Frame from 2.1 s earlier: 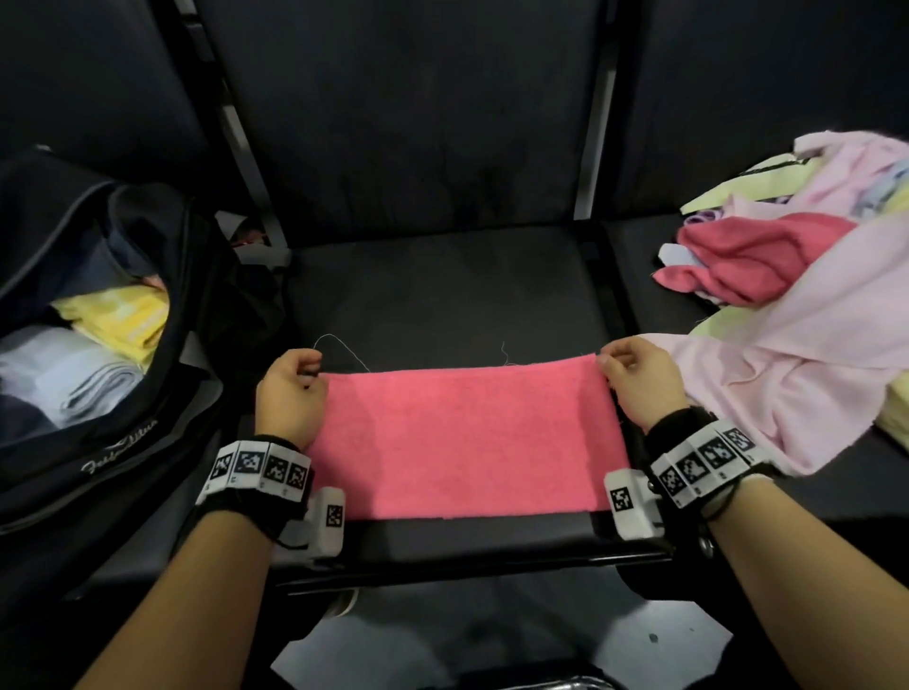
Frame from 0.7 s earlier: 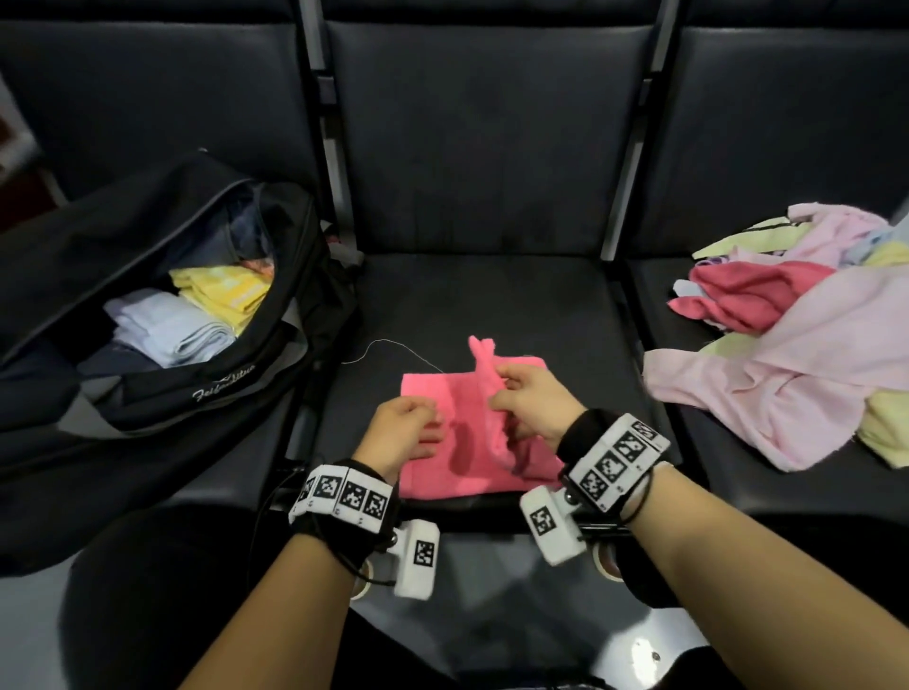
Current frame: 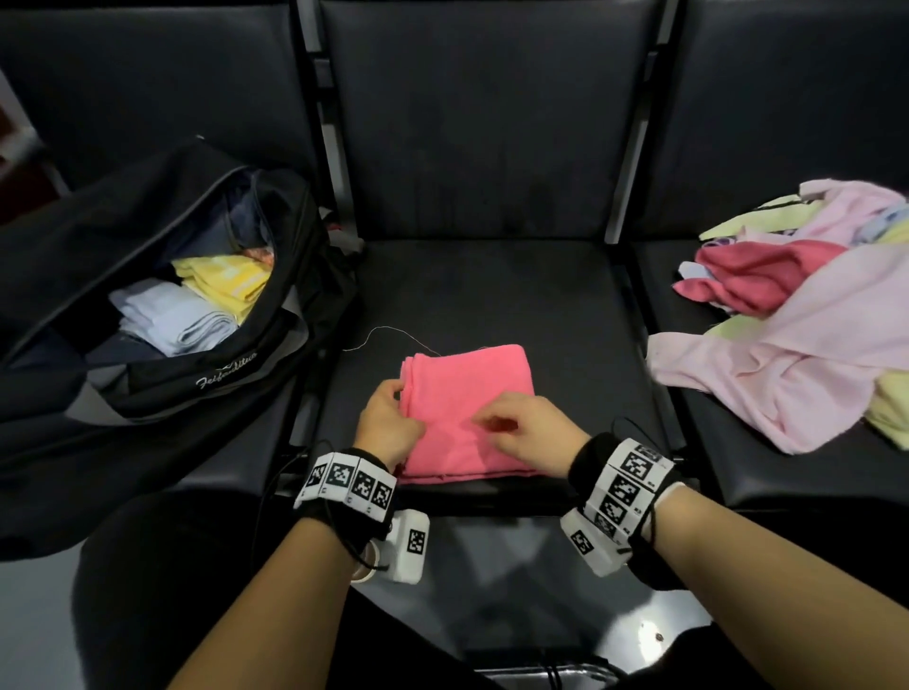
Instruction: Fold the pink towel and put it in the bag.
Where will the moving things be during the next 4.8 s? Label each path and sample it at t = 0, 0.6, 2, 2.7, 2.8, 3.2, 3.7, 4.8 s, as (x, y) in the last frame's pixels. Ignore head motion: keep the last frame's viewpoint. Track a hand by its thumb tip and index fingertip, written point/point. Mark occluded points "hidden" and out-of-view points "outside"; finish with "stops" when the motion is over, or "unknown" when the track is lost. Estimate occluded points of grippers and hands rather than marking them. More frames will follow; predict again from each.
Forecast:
pink towel: (466, 405) (468, 395) (494, 410) (487, 408) (488, 394) (444, 387) (205, 294) (67, 321)
left hand: (420, 430)/(415, 390) (476, 456)/(475, 443) (431, 403)/(427, 404) (424, 408)/(412, 383) (444, 404)/(434, 354) (463, 398)/(467, 358) (250, 300)/(257, 294) (102, 366)/(109, 337)
right hand: (495, 440)/(472, 422) (516, 480)/(493, 458) (539, 391)/(550, 394) (530, 394)/(544, 382) (524, 383)/(533, 365) (458, 352)/(440, 322) (281, 344)/(287, 313) (134, 351)/(127, 335)

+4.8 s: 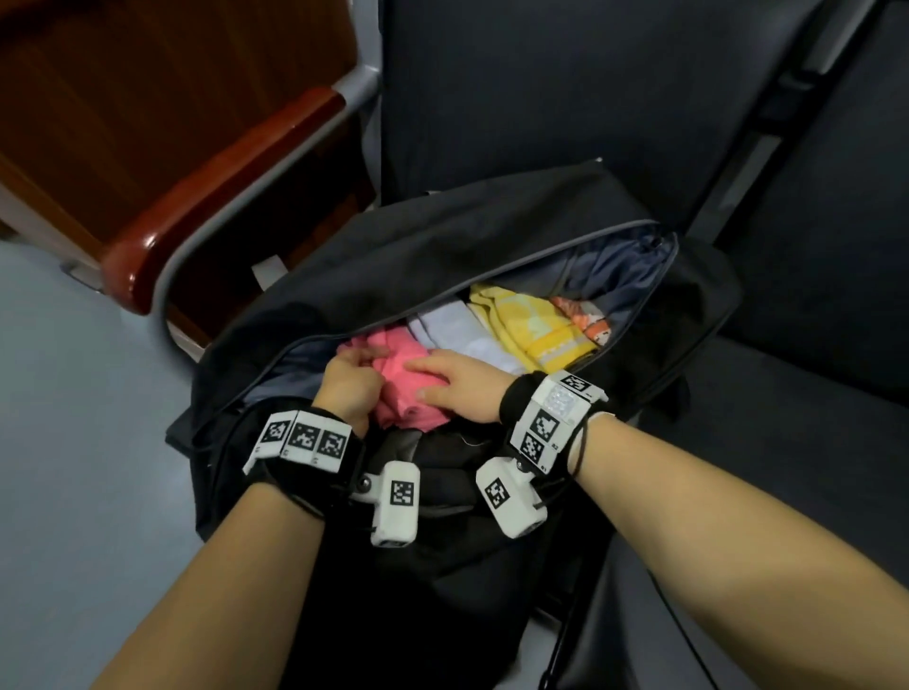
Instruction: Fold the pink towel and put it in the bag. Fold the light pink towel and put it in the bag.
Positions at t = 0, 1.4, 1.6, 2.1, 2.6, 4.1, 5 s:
pink towel: (399, 377) (430, 409) stops
left hand: (373, 386)/(388, 354) outside outside outside outside outside outside
right hand: (418, 395)/(409, 362) outside outside outside unknown

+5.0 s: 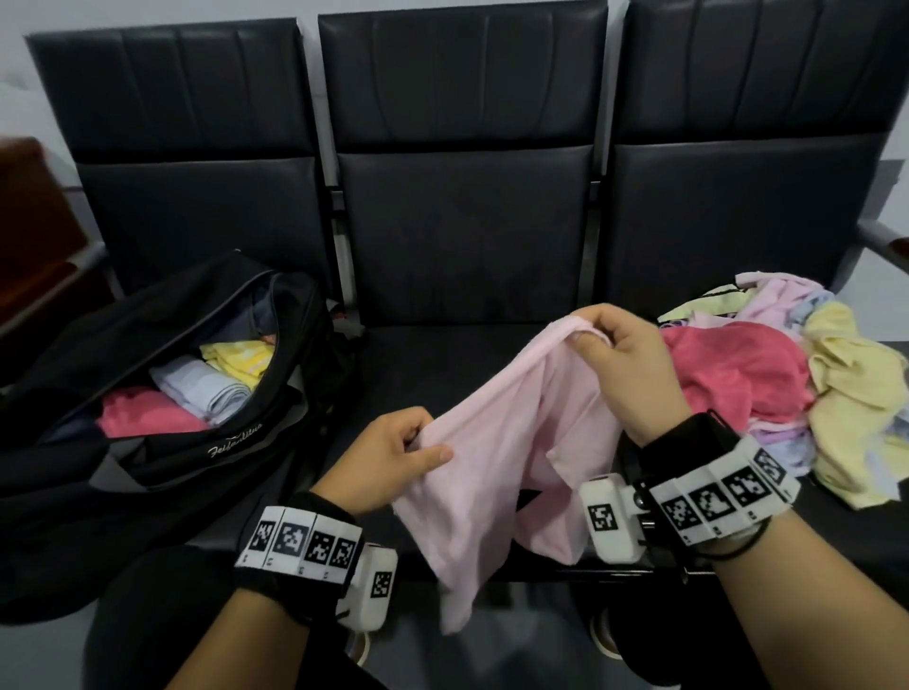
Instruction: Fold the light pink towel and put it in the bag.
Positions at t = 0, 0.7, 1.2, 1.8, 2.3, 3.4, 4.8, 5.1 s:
light pink towel: (504, 455) (465, 429) (499, 464) (495, 442) (499, 457) (480, 482) (424, 396) (429, 392)
left hand: (450, 452)/(426, 453) (345, 383)/(351, 354) (481, 407)/(485, 419) (405, 384)/(418, 394) (457, 381)/(487, 362) (467, 396)/(487, 374) (242, 307)/(259, 281) (228, 304)/(246, 279)
right hand: (572, 334)/(560, 331) (520, 361)/(522, 362) (498, 401)/(482, 402) (570, 393)/(560, 390) (576, 384)/(545, 369) (464, 389)/(475, 389) (588, 319)/(586, 318) (605, 309)/(602, 297)

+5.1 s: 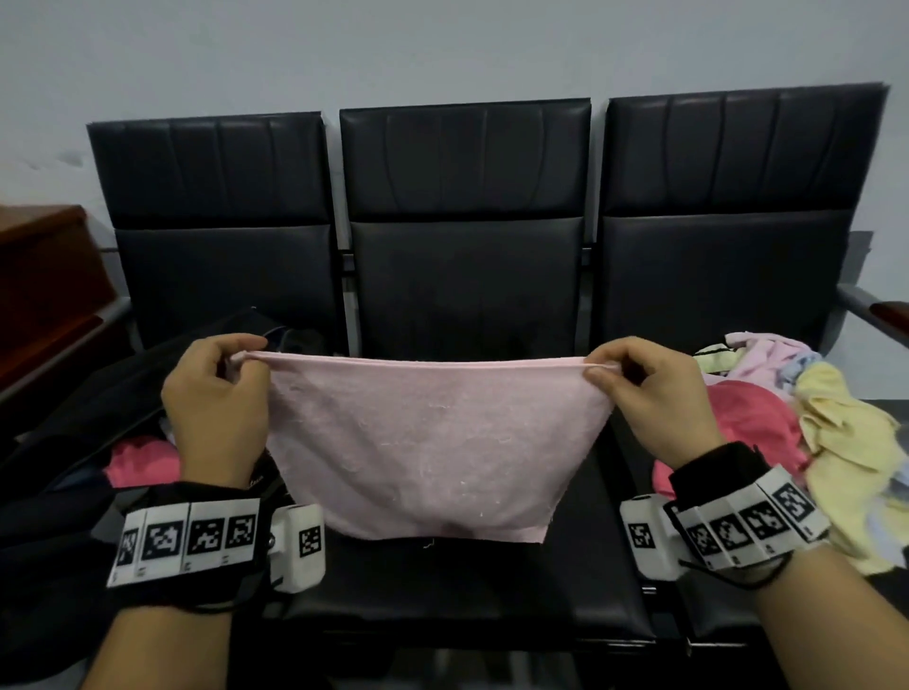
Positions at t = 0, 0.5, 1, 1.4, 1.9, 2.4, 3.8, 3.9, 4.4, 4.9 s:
light pink towel: (426, 448) (461, 460) (453, 384) (478, 541) (487, 537) (484, 542) (450, 541) (450, 540) (456, 537) (454, 524)
left hand: (244, 365)/(263, 342) (296, 362)/(312, 350) (298, 367)/(311, 360) (340, 516)/(345, 523) (359, 482)/(370, 472) (373, 504)/(377, 487) (413, 543)/(405, 506) (410, 546)/(405, 497) (404, 548)/(425, 521) (469, 581)/(465, 572)
right hand: (590, 372)/(585, 362) (592, 323)/(592, 333) (618, 361)/(617, 367) (611, 493)/(614, 503) (603, 478)/(603, 483) (588, 498)/(595, 496) (468, 525)/(465, 505) (484, 533)/(473, 513) (490, 591)/(477, 581) (509, 597)/(482, 583)

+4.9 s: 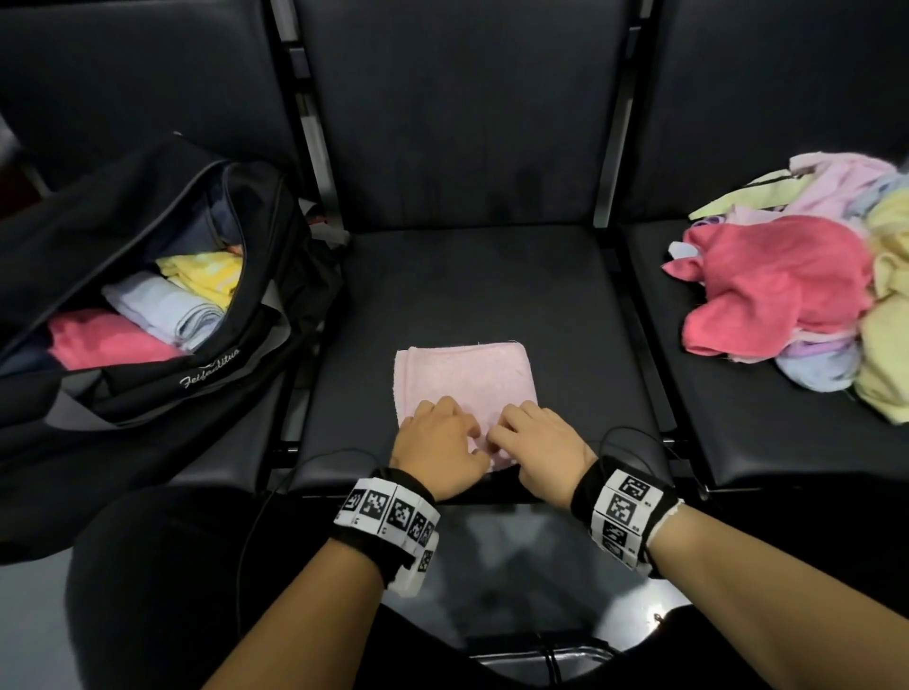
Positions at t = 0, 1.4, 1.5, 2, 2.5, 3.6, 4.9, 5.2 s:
light pink towel: (464, 391) (482, 403) (480, 405) (483, 413) (428, 397) (53, 278) (29, 357) (53, 394)
left hand: (485, 448)/(478, 438) (425, 395)/(426, 392) (423, 394)/(422, 393) (421, 406)/(411, 390) (440, 406)/(442, 372) outside outside outside
right hand: (526, 459)/(497, 446) (525, 381)/(530, 363) (521, 389)/(531, 362) (521, 400)/(536, 390) (428, 373)/(417, 348) (75, 289)/(74, 260) (26, 350)/(44, 335) (53, 396)/(77, 380)

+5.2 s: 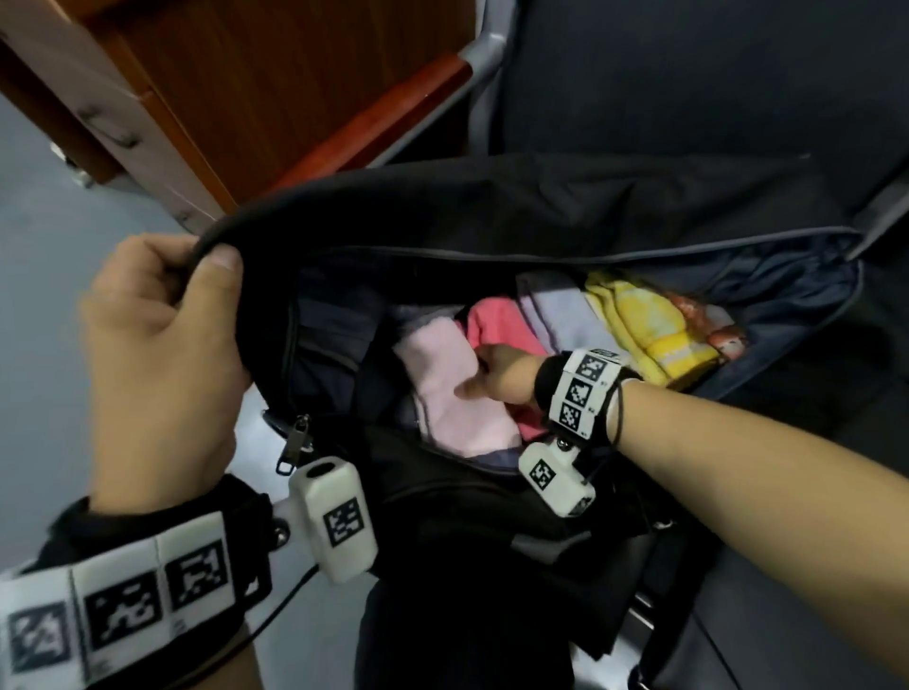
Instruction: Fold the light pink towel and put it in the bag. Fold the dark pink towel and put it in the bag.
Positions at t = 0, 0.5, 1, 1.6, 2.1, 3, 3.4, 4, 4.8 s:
light pink towel: (452, 387) (431, 369) (439, 367) (472, 374) stops
black duffel bag: (518, 363) (524, 366) (533, 372) (438, 277) stops
left hand: (212, 235)/(225, 243) (231, 237)/(238, 243) (240, 246)/(249, 253) (901, 489)/(907, 437) outside outside unknown
right hand: (453, 392)/(461, 369) (460, 421)/(428, 356) (480, 427)/(448, 361) outside outside unknown

